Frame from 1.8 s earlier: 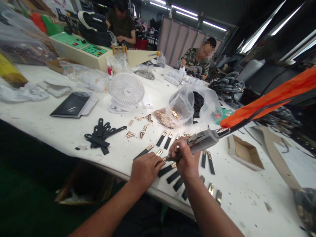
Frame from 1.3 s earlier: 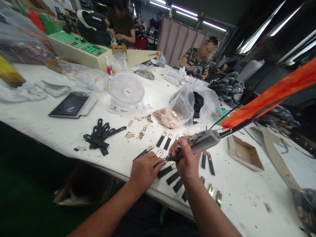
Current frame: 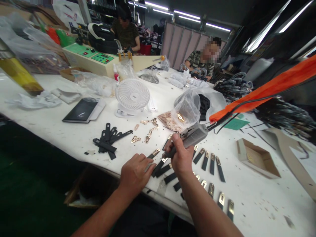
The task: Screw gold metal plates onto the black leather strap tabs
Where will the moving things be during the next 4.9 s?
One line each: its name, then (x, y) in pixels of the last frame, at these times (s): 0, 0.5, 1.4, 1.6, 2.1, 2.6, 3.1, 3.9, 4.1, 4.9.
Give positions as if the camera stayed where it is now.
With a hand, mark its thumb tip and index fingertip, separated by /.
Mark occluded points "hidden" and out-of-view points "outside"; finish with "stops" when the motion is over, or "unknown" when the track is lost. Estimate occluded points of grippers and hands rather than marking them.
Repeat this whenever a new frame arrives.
gray electric screwdriver: (190, 140) (177, 138) (181, 139) (180, 139) (180, 140) (193, 139) (187, 140) (178, 139) (177, 138) (180, 138)
left hand: (154, 163)/(152, 165) (154, 163)/(152, 164) (154, 162)/(152, 165) (154, 162)/(152, 165) (153, 163)/(152, 166) (160, 164)/(158, 163) (163, 162)/(161, 165) (163, 163)/(162, 163) (163, 162)/(162, 163) (155, 158)/(152, 160)
right hand: (174, 134)/(172, 143) (164, 134)/(163, 144) (164, 135)/(165, 146) (163, 136)/(165, 146) (163, 136)/(163, 146) (177, 136)/(177, 145) (171, 137)/(172, 145) (160, 144)/(167, 150) (161, 143)/(168, 150) (164, 135)/(166, 141)

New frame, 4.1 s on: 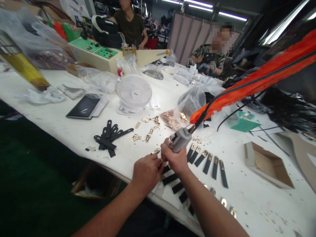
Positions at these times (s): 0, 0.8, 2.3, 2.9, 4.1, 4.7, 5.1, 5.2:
gray electric screwdriver: (178, 141) (181, 140) (182, 141) (185, 138) (185, 139) (182, 140) stops
black strap tab with gold plate: (156, 152) (151, 156) (153, 156) (152, 155) (152, 157) (153, 155) (153, 155) (150, 157)
left hand: (163, 163)/(162, 164) (154, 159)/(152, 160) (156, 161)/(154, 156) (154, 160)/(153, 157) (155, 161)/(155, 157) (153, 160)/(154, 161) (153, 159)/(153, 160) (153, 159)/(152, 155)
right hand: (161, 145)/(167, 153) (164, 137)/(166, 143) (163, 136)/(166, 141) (168, 133)/(172, 133) (164, 134)/(168, 140) (161, 135)/(165, 140) stops

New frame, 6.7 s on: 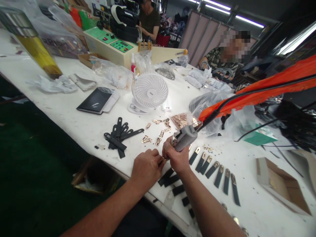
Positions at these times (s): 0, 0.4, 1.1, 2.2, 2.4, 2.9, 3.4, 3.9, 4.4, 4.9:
gray electric screwdriver: (183, 140) (182, 140) (258, 141) (234, 131) (237, 132) (238, 132) (239, 127) (240, 125) (243, 126) (242, 127)
left hand: (162, 161)/(162, 162) (162, 158)/(160, 162) (171, 147)/(167, 148) (186, 135)/(185, 137) (186, 136)/(186, 137) (186, 138)/(186, 139) (191, 144)/(191, 139) (190, 141)/(190, 142) (190, 141)/(193, 141) (190, 141)/(193, 141)
right hand: (164, 142)/(168, 149) (165, 141)/(168, 146) (241, 130)/(238, 136) (223, 123)/(221, 129) (223, 123)/(222, 129) (225, 123)/(224, 129) (222, 117)/(221, 126) (219, 117)/(218, 126) (222, 117)/(221, 125) (221, 118)/(220, 126)

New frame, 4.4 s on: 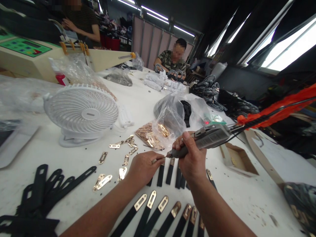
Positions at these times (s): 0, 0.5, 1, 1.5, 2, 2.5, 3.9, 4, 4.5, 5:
gray electric screwdriver: (206, 139) (205, 140) (200, 142) (189, 143) (181, 143) (180, 142) (174, 142) (173, 142) (188, 136) (204, 142)
black strap tab with gold plate: (150, 181) (150, 181) (150, 181) (151, 173) (151, 173) (151, 172) (148, 172) (147, 172) (155, 165) (159, 164)
left hand: (163, 160)/(165, 158) (163, 160)/(166, 159) (162, 160)/(164, 161) (154, 157)/(154, 159) (155, 157)/(155, 161) (154, 156)/(155, 160) (152, 158)/(151, 164) (152, 157)/(151, 164) (156, 158)/(155, 162) (165, 164)/(161, 165)
right hand: (184, 133)/(186, 141) (183, 134)/(185, 142) (178, 137)/(180, 145) (170, 139)/(171, 148) (162, 140)/(165, 146) (161, 140)/(164, 146) (155, 144)/(160, 152) (155, 144)/(159, 151) (169, 137)/(171, 146) (183, 138)/(183, 148)

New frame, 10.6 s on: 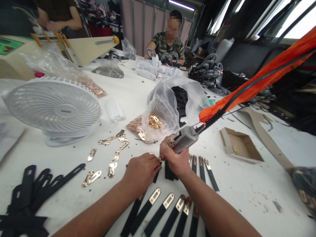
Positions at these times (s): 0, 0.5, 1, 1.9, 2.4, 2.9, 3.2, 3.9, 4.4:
gray electric screwdriver: hidden (178, 138) (175, 136) (209, 148) (202, 148) (201, 148) (204, 147) (204, 148) (214, 143)
black strap tab with gold plate: (157, 171) (157, 171) (156, 172) (159, 162) stops
left hand: (158, 166)/(158, 167) (158, 166)/(158, 165) (158, 165)/(158, 166) (165, 169)/(158, 168) (164, 170)/(159, 167) (164, 169)/(160, 167) (164, 169)/(161, 167) stops

